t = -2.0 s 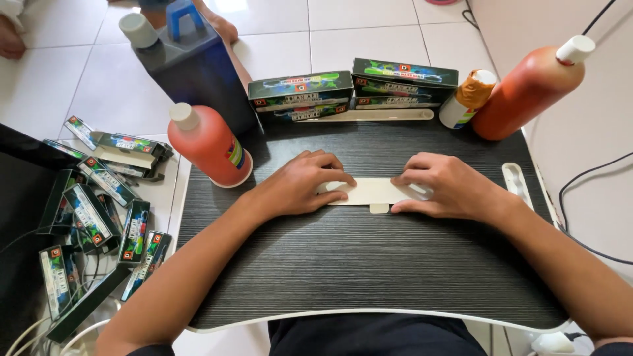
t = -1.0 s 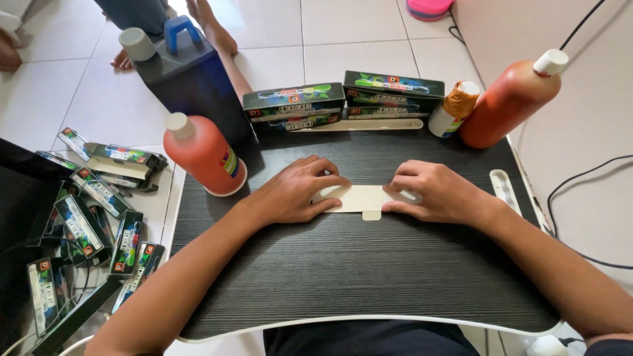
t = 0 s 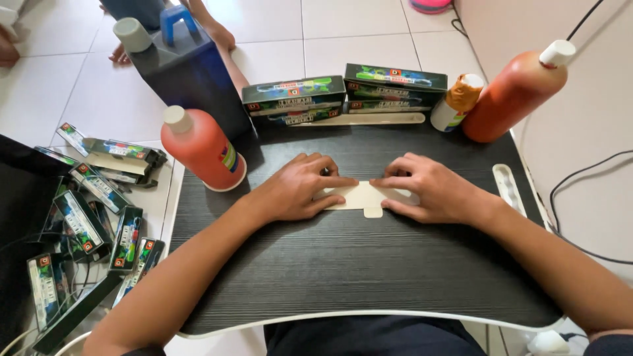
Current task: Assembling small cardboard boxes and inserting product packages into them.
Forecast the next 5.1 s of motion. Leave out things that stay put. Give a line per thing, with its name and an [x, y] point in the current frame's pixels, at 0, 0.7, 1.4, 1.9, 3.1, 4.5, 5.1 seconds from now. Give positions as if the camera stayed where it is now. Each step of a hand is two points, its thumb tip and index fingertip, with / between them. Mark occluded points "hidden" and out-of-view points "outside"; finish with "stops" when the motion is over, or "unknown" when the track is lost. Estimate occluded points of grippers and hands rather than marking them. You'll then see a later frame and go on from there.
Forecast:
left hand: [342, 199]/[352, 183] [350, 209]/[355, 194] [349, 220]/[336, 203] [344, 214]/[329, 199] [350, 211]/[358, 198] [340, 190]/[349, 175] [351, 208]/[347, 191]
right hand: [385, 203]/[377, 185] [378, 212]/[380, 195] [378, 224]/[388, 202] [375, 223]/[390, 204] [382, 210]/[387, 196] [381, 179]/[383, 178] [373, 202]/[382, 182]

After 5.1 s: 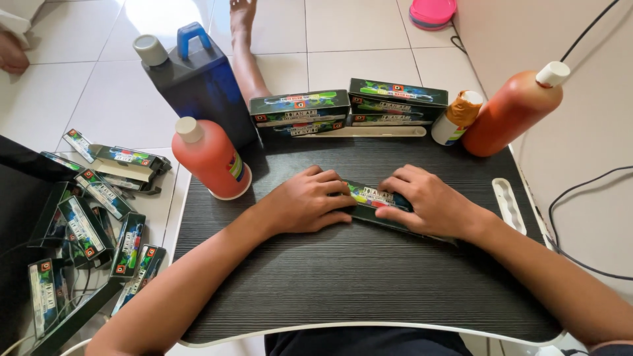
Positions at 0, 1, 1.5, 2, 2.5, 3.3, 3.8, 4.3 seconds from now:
left hand: [355, 220]/[351, 203] [353, 228]/[347, 204] [355, 206]/[353, 195] [354, 216]/[355, 199] [356, 218]/[356, 196] [329, 211]/[323, 205] [335, 214]/[315, 209] [333, 214]/[346, 192]
right hand: [376, 213]/[384, 195] [385, 219]/[391, 210] [384, 219]/[379, 200] [388, 211]/[384, 208] [381, 207]/[381, 204] [404, 219]/[395, 202] [398, 202]/[403, 169] [405, 202]/[405, 193]

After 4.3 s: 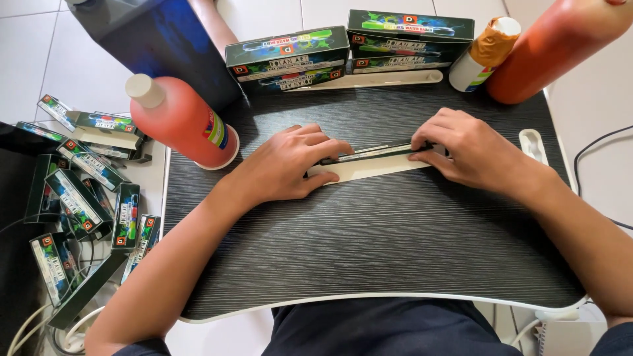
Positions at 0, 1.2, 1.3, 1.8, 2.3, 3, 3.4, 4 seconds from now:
flat cardboard box blank, cream inside with dark printed outside: [376, 161] [364, 164] [363, 162] [371, 165] [375, 161] [370, 149] stops
left hand: [334, 177]/[347, 150] [346, 191]/[335, 178] [351, 188]/[334, 175] [333, 194]/[328, 174] [322, 190]/[336, 175] [331, 167]/[333, 156] [333, 157]/[346, 137] [327, 159]/[350, 134]
right hand: [418, 158]/[419, 147] [377, 183]/[399, 172] [373, 182]/[399, 169] [410, 190]/[425, 162] [425, 181]/[421, 164] [408, 163]/[414, 158] [407, 150]/[402, 133] [404, 152]/[402, 132]

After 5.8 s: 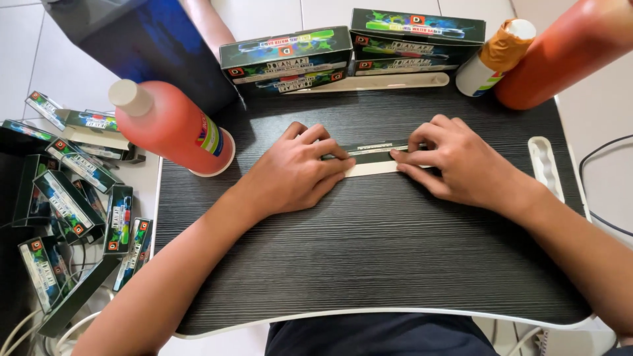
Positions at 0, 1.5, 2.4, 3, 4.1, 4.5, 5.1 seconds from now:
flat cardboard box blank, cream inside with dark printed outside: [374, 160] [384, 163] [378, 168] [378, 174] [380, 185] [380, 183] [372, 175]
left hand: [343, 171]/[342, 170] [336, 156]/[343, 133] [334, 172]/[345, 159] [346, 202]/[347, 171] [350, 191]/[336, 194] [348, 216]/[332, 192] [331, 168]/[341, 144]
right hand: [400, 166]/[400, 162] [429, 159]/[434, 145] [421, 165]/[419, 153] [408, 178]/[400, 145] [416, 150]/[425, 160] [429, 148]/[426, 144] [408, 186]/[409, 133]

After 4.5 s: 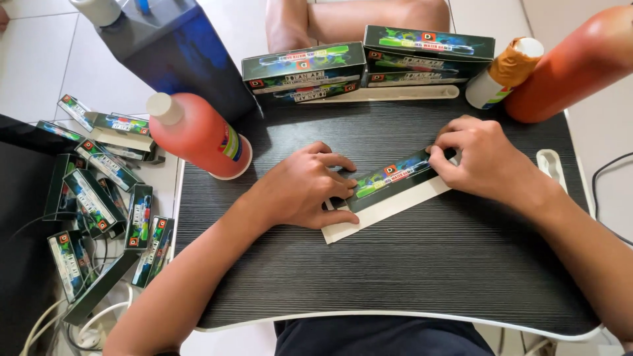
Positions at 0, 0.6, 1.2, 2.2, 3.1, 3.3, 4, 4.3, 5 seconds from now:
flat cardboard box blank, cream inside with dark printed outside: [390, 188] [382, 180] [375, 161] [369, 158] [371, 158] [371, 159] [377, 152] stops
left hand: [359, 218]/[344, 195] [343, 172]/[353, 150] [337, 154]/[355, 125] [345, 197]/[341, 163] [345, 189]/[347, 189] [344, 185]/[344, 181] [344, 199]/[359, 199] [338, 197]/[344, 204] [353, 206]/[362, 170]
right hand: [438, 155]/[434, 151] [417, 191]/[419, 141] [395, 187]/[395, 175] [392, 196]/[378, 177] [403, 182]/[394, 163] [407, 173]/[409, 149] [408, 199]/[391, 195] [430, 182]/[422, 178] [430, 170]/[432, 149]

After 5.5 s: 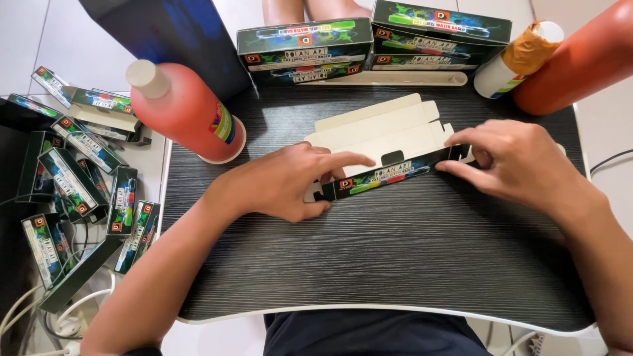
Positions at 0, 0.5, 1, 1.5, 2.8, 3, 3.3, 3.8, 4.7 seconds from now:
flat cardboard box blank, cream inside with dark printed outside: [381, 147] [379, 146] [378, 146] [379, 153] [378, 143] [382, 134] stops
left hand: [314, 204]/[368, 163] [309, 212]/[357, 191] [313, 209]/[359, 191] [316, 218]/[350, 204] [342, 199]/[340, 190] [336, 180]/[341, 157] [343, 176]/[337, 158] [334, 163]/[335, 160] [345, 159]/[331, 156]
right hand: [448, 164]/[452, 147] [454, 171]/[453, 151] [451, 173]/[443, 162] [453, 197]/[451, 175] [451, 164]/[442, 158] [445, 159]/[440, 132] [438, 155]/[443, 135] [448, 147]/[442, 139] [451, 144]/[441, 136]

